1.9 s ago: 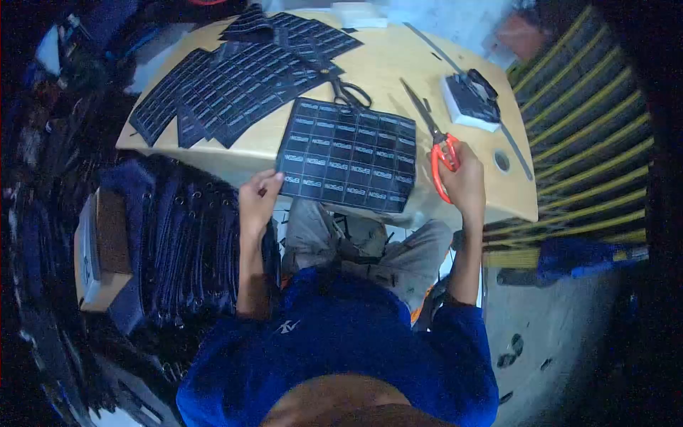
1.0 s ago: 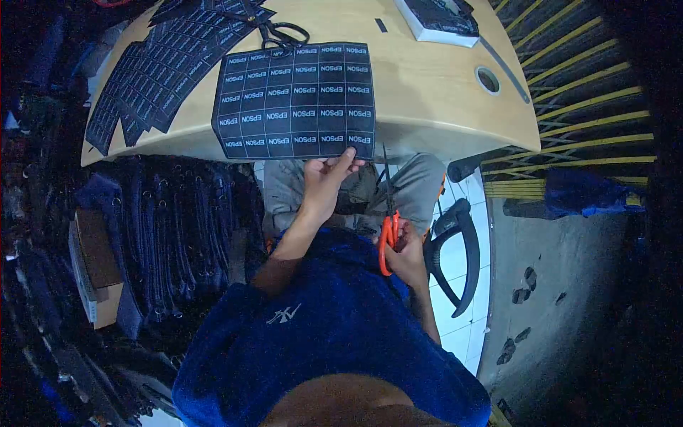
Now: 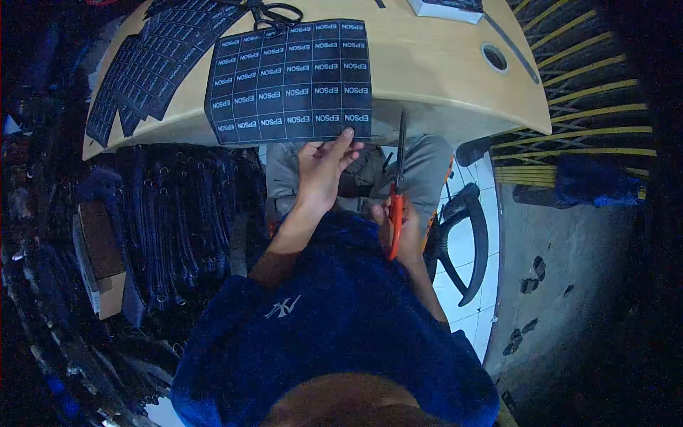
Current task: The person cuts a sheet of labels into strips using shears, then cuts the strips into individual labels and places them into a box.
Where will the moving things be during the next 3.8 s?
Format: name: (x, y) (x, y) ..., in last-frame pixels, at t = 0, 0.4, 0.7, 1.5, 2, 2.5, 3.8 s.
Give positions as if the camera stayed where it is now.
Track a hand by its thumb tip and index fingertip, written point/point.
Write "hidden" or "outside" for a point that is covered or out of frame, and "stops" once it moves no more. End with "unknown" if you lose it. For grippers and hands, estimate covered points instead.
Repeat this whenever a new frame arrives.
orange-handled shears: (398, 192) (405, 178) (404, 174) (408, 149) (403, 117) stops
right hand: (370, 209)/(385, 206) (373, 196)/(389, 193) (374, 192)/(390, 190) (376, 159)/(390, 158) (364, 129)/(380, 130) (362, 131)/(380, 128) (365, 127)/(384, 126)

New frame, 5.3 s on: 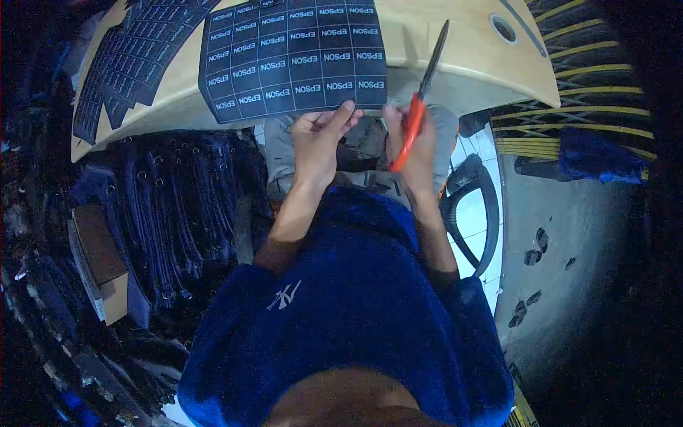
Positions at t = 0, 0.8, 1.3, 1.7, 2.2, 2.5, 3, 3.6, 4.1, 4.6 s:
orange-handled shears: (419, 99) (411, 88) (409, 114) (387, 194) (370, 171) (366, 163) (365, 161) (365, 163) (362, 159) (358, 158)
left hand: (348, 106)/(349, 105) (347, 107)/(347, 106) (339, 108)/(337, 104) (339, 109)/(336, 103) (337, 107)/(338, 105) (337, 107)/(338, 105) (337, 110)/(334, 105) stops
right hand: (381, 113)/(399, 114) (367, 102)/(391, 102) (372, 126)/(391, 125) (367, 215)/(379, 195) (354, 194)/(361, 187) (353, 180)/(353, 181) (362, 178)/(352, 185) (358, 181)/(348, 185) (359, 175)/(339, 179) (352, 165)/(345, 183)

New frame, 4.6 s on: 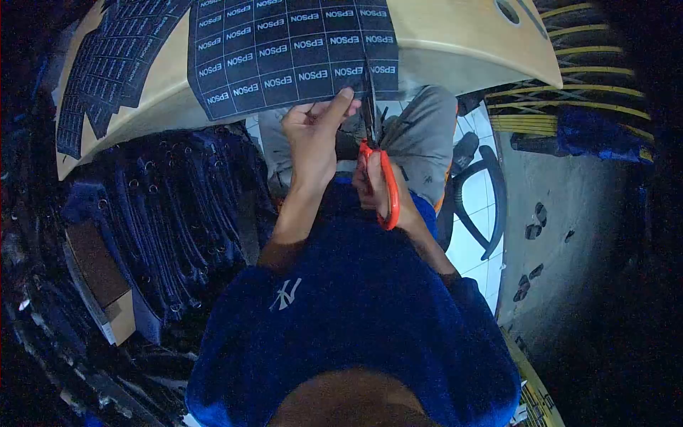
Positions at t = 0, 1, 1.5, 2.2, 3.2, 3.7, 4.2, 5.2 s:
orange-handled shears: (372, 145) (369, 142) (371, 129) (373, 130) (373, 115) (374, 109) (369, 101) (365, 79)
black EPSON label sheet: (292, 48) (294, 41) (295, 39) (292, 42) (290, 41) (285, 42) (278, 40) (270, 42)
right hand: (367, 153)/(359, 172) (359, 161)/(356, 171) (362, 144)/(358, 158) (363, 140)/(363, 160) (367, 122)/(358, 152) (364, 111)/(362, 172) (360, 104)/(346, 146) (357, 83)/(351, 142)

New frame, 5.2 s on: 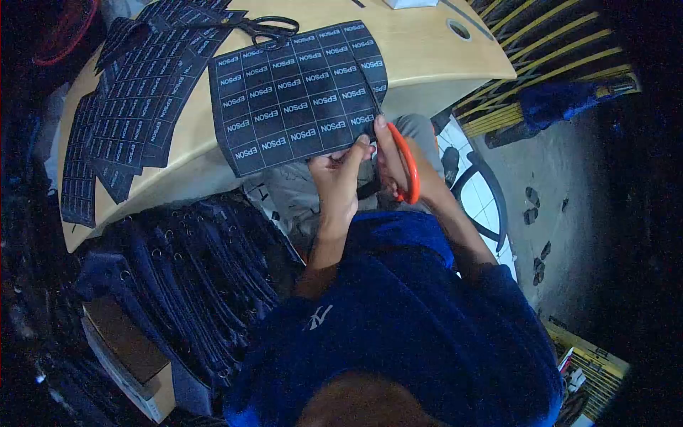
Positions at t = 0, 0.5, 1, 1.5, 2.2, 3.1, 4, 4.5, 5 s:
orange-handled shears: (382, 117) (379, 113) (378, 103) (377, 103) (380, 107) (378, 104) (380, 106) (379, 107) (384, 115)
right hand: (379, 121)/(379, 172) (376, 114)/(379, 167) (375, 100)/(378, 155) (374, 103)/(380, 153) (372, 114)/(390, 143) (374, 108)/(380, 143) (374, 110)/(390, 150) (374, 104)/(376, 149) (384, 111)/(386, 157)

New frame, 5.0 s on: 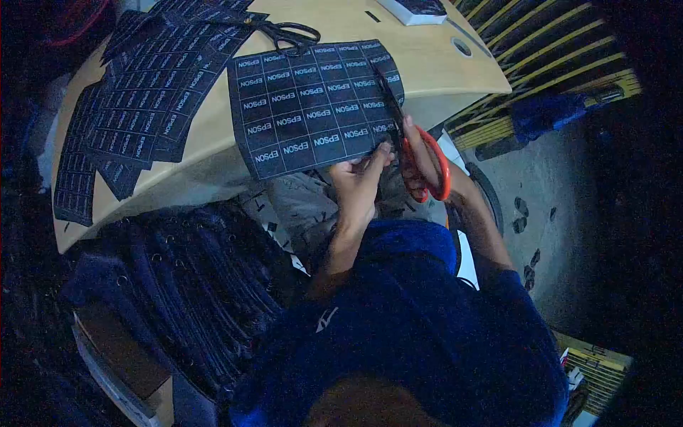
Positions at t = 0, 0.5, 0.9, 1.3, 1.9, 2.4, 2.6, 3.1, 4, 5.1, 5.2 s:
orange-handled shears: (404, 123) (397, 107) (393, 102) (389, 96) (385, 94) (384, 88) (383, 88) (385, 87) (397, 77) (372, 29) (376, 22)
left hand: (384, 148)/(380, 142) (384, 147)/(380, 141) (383, 147)/(379, 141) (382, 147)/(379, 142) (382, 148)/(377, 141) (380, 147)/(377, 142) (378, 147)/(377, 143) (382, 146)/(380, 141) (387, 136)/(383, 130) (368, 110)/(354, 99) (368, 115)/(358, 108)
right hand: (407, 119)/(404, 162) (397, 103)/(395, 141) (392, 98)/(385, 134) (388, 90)/(378, 125) (383, 89)/(377, 127) (382, 79)/(371, 117) (381, 80)/(370, 110) (380, 83)/(369, 114) (386, 66)/(384, 110) (351, 32)/(387, 57) (363, 28)/(395, 51)

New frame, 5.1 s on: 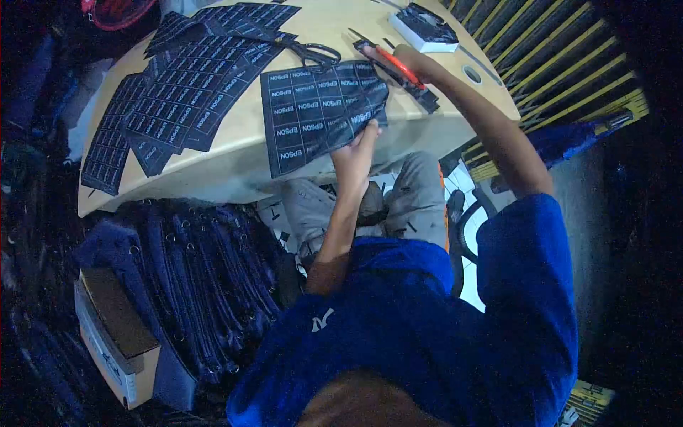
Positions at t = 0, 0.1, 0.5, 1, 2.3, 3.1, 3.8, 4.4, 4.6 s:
orange-handled shears: (384, 54) (388, 47) (418, 66) (440, 78) (449, 82) (465, 110) (478, 123) (473, 171) (468, 186)
black EPSON label sheet: (321, 112) (323, 113) (338, 115) (346, 107) stops
black EPSON label strips: (403, 81) (401, 78) (392, 74) (392, 74) (392, 74) (414, 89) (429, 125) (424, 167) (422, 177)
left hand: (374, 124)/(363, 114) (374, 129)/(367, 123) (400, 144)/(393, 137) (434, 156)/(430, 149) (447, 113)/(451, 101) (446, 129)/(449, 120) (465, 167)/(465, 153) (461, 153)/(459, 145) (458, 161)/(459, 154)
right hand: (366, 56)/(397, 80) (375, 53)/(405, 75) (423, 85)/(434, 78) (447, 94)/(456, 88) (453, 96)/(456, 90) (460, 121)/(465, 123) (459, 139)/(466, 139) (449, 202)/(464, 181) (445, 216)/(457, 192)

